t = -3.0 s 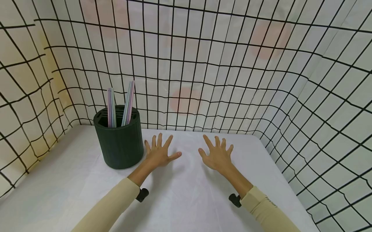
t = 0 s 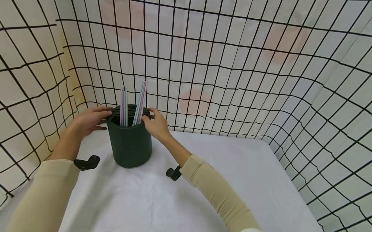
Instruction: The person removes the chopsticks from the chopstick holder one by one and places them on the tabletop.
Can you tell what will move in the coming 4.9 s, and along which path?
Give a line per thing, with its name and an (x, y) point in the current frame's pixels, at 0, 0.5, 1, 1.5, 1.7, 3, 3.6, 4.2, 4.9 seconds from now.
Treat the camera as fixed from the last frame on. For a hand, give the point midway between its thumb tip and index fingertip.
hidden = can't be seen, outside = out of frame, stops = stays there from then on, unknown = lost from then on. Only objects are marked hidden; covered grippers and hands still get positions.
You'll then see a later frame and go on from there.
dark green chopstick holder: (130, 137) (130, 137) (130, 137) (135, 139) (139, 140) (188, 148) stops
left hand: (115, 109) (118, 111) (118, 112) (122, 114) (127, 115) (176, 124) stops
right hand: (149, 111) (150, 113) (151, 114) (155, 115) (160, 116) (209, 126) (209, 127) (210, 127) (211, 124)

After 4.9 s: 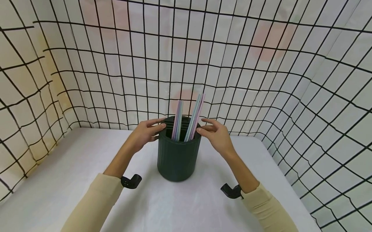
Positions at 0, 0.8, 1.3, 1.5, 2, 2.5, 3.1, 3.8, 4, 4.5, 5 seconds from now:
pink chopstick: (198, 118) (198, 117) (200, 114) (200, 110) (218, 99) (242, 118) (263, 150) (270, 172) (270, 174) (268, 174) (262, 169)
right hand: (202, 124) (198, 124) (200, 120) (202, 113) (222, 96) (246, 109) (266, 140) (270, 161) (270, 163) (268, 166) (267, 165)

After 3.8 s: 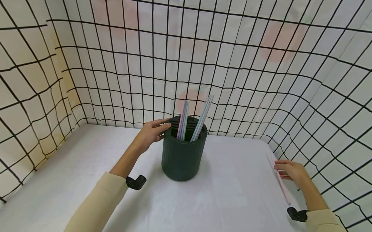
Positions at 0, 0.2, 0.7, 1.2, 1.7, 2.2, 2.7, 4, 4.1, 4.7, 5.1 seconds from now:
purple chopstick: (204, 118) (204, 118) (204, 118) (204, 118) (204, 118) (204, 118) (204, 118) (210, 108) (213, 104) (233, 93) (243, 111)
right hand: (277, 164) (276, 166) (274, 169) (273, 168) (256, 141) (219, 123) (208, 121) (212, 110) (214, 107) (234, 91) (246, 104)

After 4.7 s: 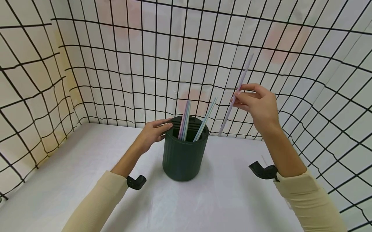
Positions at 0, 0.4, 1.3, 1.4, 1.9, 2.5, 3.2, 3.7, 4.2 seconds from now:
purple chopstick: (236, 94) (246, 112) (274, 150) (276, 156) (277, 173) (272, 175) (272, 175) (273, 175) (266, 165)
right hand: (237, 92) (248, 105) (272, 139) (274, 146) (273, 162) (269, 167) stops

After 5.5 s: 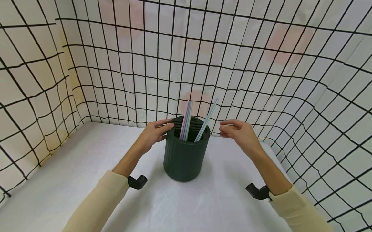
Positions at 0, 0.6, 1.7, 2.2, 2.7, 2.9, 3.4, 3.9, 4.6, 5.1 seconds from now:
pale green chopstick: (208, 120) (208, 120) (214, 115) (229, 105) (238, 113) (241, 121) (261, 140) (270, 155) (269, 179) (267, 183)
right hand: (223, 126) (209, 125) (214, 117) (232, 102) (242, 105) (244, 110) (262, 127) (269, 144) (266, 169) (264, 172)

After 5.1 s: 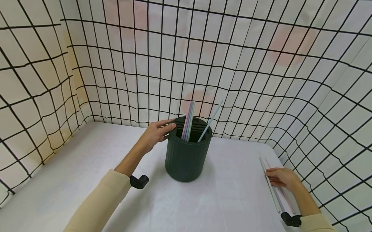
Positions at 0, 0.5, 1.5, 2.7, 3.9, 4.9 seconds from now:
pale green chopstick: (270, 184) (269, 184) (263, 172) (263, 172) (263, 172) hidden
light blue chopstick: (210, 121) (210, 121) (210, 121) (210, 121) (211, 121) (225, 107)
right hand: (267, 173) (266, 174) (266, 163) (218, 123) (212, 125) (229, 101)

